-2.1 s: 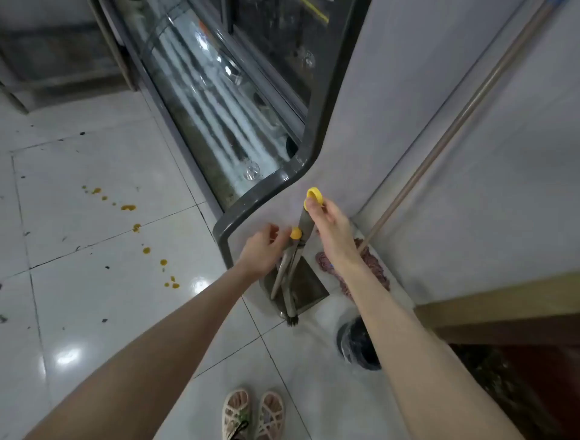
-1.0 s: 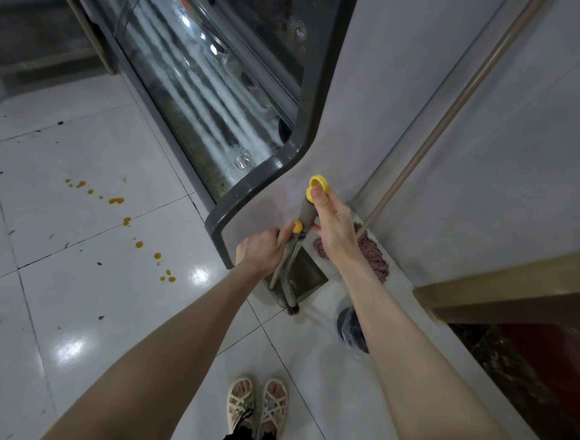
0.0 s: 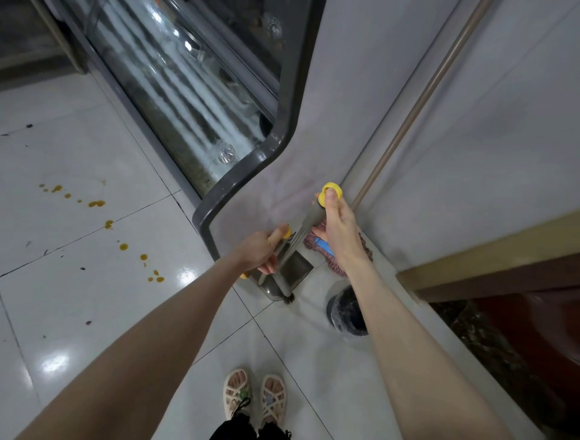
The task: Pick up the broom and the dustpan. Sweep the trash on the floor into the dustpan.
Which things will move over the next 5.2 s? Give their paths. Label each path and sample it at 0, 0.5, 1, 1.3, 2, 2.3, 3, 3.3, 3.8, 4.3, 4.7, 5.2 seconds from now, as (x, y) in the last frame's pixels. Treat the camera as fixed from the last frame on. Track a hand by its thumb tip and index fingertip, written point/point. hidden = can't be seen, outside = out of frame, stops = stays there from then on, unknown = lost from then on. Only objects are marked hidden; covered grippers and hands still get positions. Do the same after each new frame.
grey broom with yellow handle tip: (300, 238) (299, 281) (230, 394) outside outside outside outside outside outside outside outside outside
grey long-handled dustpan: (283, 272) (279, 337) outside outside outside outside outside outside hidden hidden hidden hidden
left hand: (286, 223)/(281, 252) (274, 268)/(266, 306) (158, 412)/outside outside outside outside outside outside unknown
right hand: (328, 190)/(319, 187) (326, 218)/(312, 218) (210, 324)/(206, 304) outside/(78, 436) outside outside outside outside outside outside outside outside

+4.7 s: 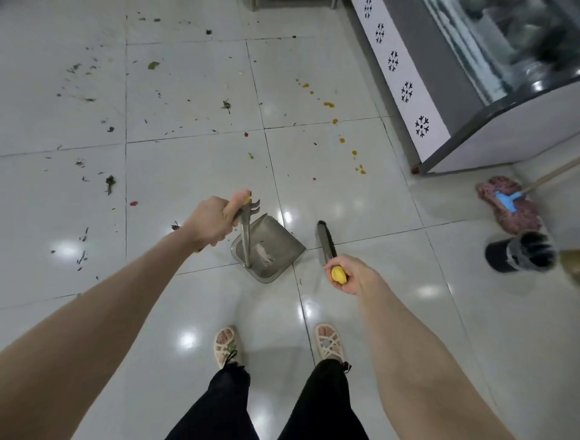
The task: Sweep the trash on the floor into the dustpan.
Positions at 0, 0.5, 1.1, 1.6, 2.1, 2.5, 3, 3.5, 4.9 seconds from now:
grey broom with yellow handle tip: (330, 253) (305, 276) (276, 291) (197, 257) (201, 265) (164, 223) (199, 217) (231, 183) (265, 111)
grey long-handled dustpan: (266, 248) (209, 260) (186, 252) (107, 208) (100, 196) (80, 187) (86, 160) (139, 132) (174, 62)
left hand: (249, 188)/(232, 225) (212, 198)/(187, 232) (178, 184)/(158, 217) (118, 156)/(98, 184) (102, 144)/(85, 174) (78, 130)/(64, 163) (85, 109)/(72, 142) (129, 81)/(116, 114) (168, 19)/(155, 54)
right hand: (326, 272)/(329, 265) (319, 285)/(319, 284) (274, 296)/(278, 294) (202, 266)/(204, 263) (198, 266)/(202, 265) (162, 228)/(169, 226) (199, 220)/(203, 217) (222, 193)/(226, 190) (263, 117)/(267, 117)

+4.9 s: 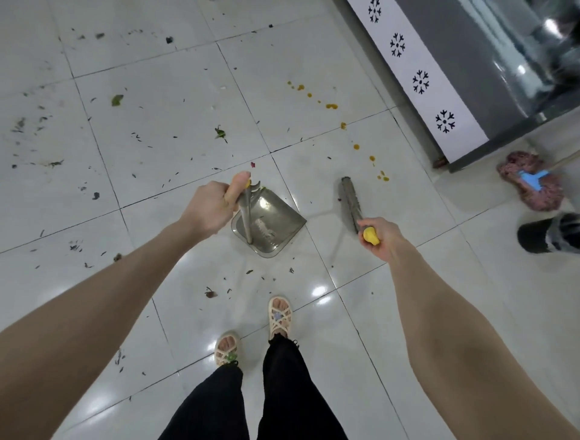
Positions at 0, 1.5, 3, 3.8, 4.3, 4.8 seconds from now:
grey broom with yellow handle tip: (356, 215) (282, 232) (264, 333) (233, 380) (203, 384) (173, 359)
grey long-handled dustpan: (267, 221) (173, 267) (174, 410) (50, 434) outside outside
left hand: (248, 168)/(235, 212) (134, 220)/(141, 264) (109, 372)/(120, 413) (2, 391)/(24, 421) outside outside
right hand: (356, 224)/(361, 222) (281, 248)/(283, 245) (262, 345)/(266, 344) (239, 378)/(243, 383) (197, 386)/(202, 389) (182, 364)/(187, 357)

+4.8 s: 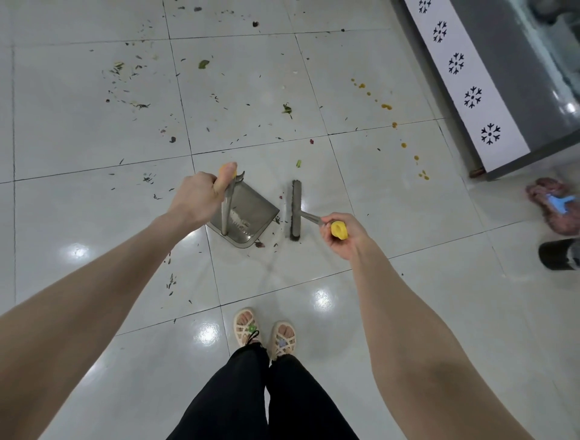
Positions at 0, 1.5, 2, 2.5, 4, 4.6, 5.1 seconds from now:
grey broom with yellow handle tip: (312, 218) (466, 104) (468, 66) (446, 62) (438, 78) (457, 91) (434, 108)
grey long-handled dustpan: (243, 214) (442, 85) (444, 34) (437, 29) (429, 58) (430, 87) (423, 93)
left hand: (233, 159)/(223, 201) (446, 30)/(423, 64) outside/(425, 28) outside/(411, 26) (426, 12)/(406, 52) (422, 45)/(401, 86) (418, 51)/(398, 90)
right hand: (320, 221)/(322, 218) (471, 103)/(477, 103) (470, 70)/(474, 69) (443, 74)/(448, 71) (445, 80)/(446, 79) (459, 104)/(464, 100) (444, 116)/(444, 115)

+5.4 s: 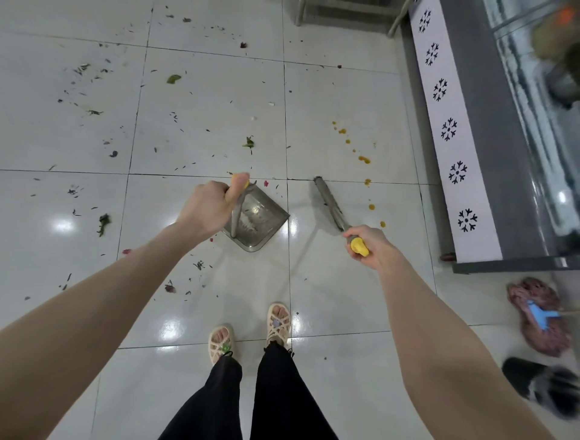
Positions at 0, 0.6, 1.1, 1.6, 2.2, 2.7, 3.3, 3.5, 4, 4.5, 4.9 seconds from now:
grey broom with yellow handle tip: (338, 217) (330, 232) (340, 233) (264, 242) (235, 256) (277, 297) (321, 380) (294, 378) (159, 375) (131, 365) (130, 340)
grey long-handled dustpan: (255, 218) (271, 224) (265, 228) (195, 252) (129, 278) (172, 324) (217, 404) (195, 408) (35, 420) outside outside
left hand: (246, 169)/(228, 209) (258, 168)/(236, 208) (244, 175)/(227, 217) (168, 194)/(159, 239) (102, 221)/(100, 264) (154, 266)/(146, 303) (193, 355)/(173, 376) (163, 359)/(149, 384) (7, 366)/outside outside outside
right hand: (342, 237)/(348, 233) (335, 244)/(340, 239) (338, 249)/(343, 245) (271, 255)/(275, 250) (250, 266)/(253, 262) (287, 304)/(291, 300) (322, 380)/(325, 377) (293, 383)/(300, 385) (164, 384)/(171, 383) (141, 376)/(143, 375) (135, 340)/(140, 339)

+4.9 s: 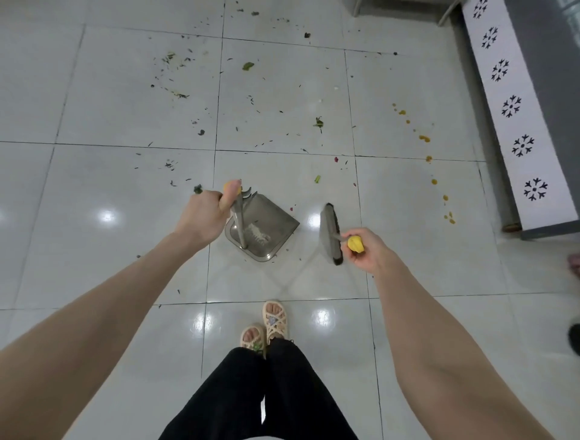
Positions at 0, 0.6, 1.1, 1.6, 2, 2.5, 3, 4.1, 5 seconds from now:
grey broom with yellow handle tip: (337, 237) (254, 227) (243, 300) (221, 282) (162, 246) (45, 278) outside outside outside
grey long-handled dustpan: (261, 227) (170, 212) (122, 245) (124, 256) (76, 214) outside outside outside outside
left hand: (236, 178)/(225, 218) (157, 159)/(145, 198) (119, 194)/(98, 228) (106, 197)/(91, 232) (62, 156)/(57, 189) outside outside outside outside
right hand: (341, 237)/(347, 235) (259, 243)/(261, 239) (241, 313)/(245, 314) (211, 291)/(214, 293) (164, 257)/(165, 257) (29, 292)/(34, 295) outside outside outside

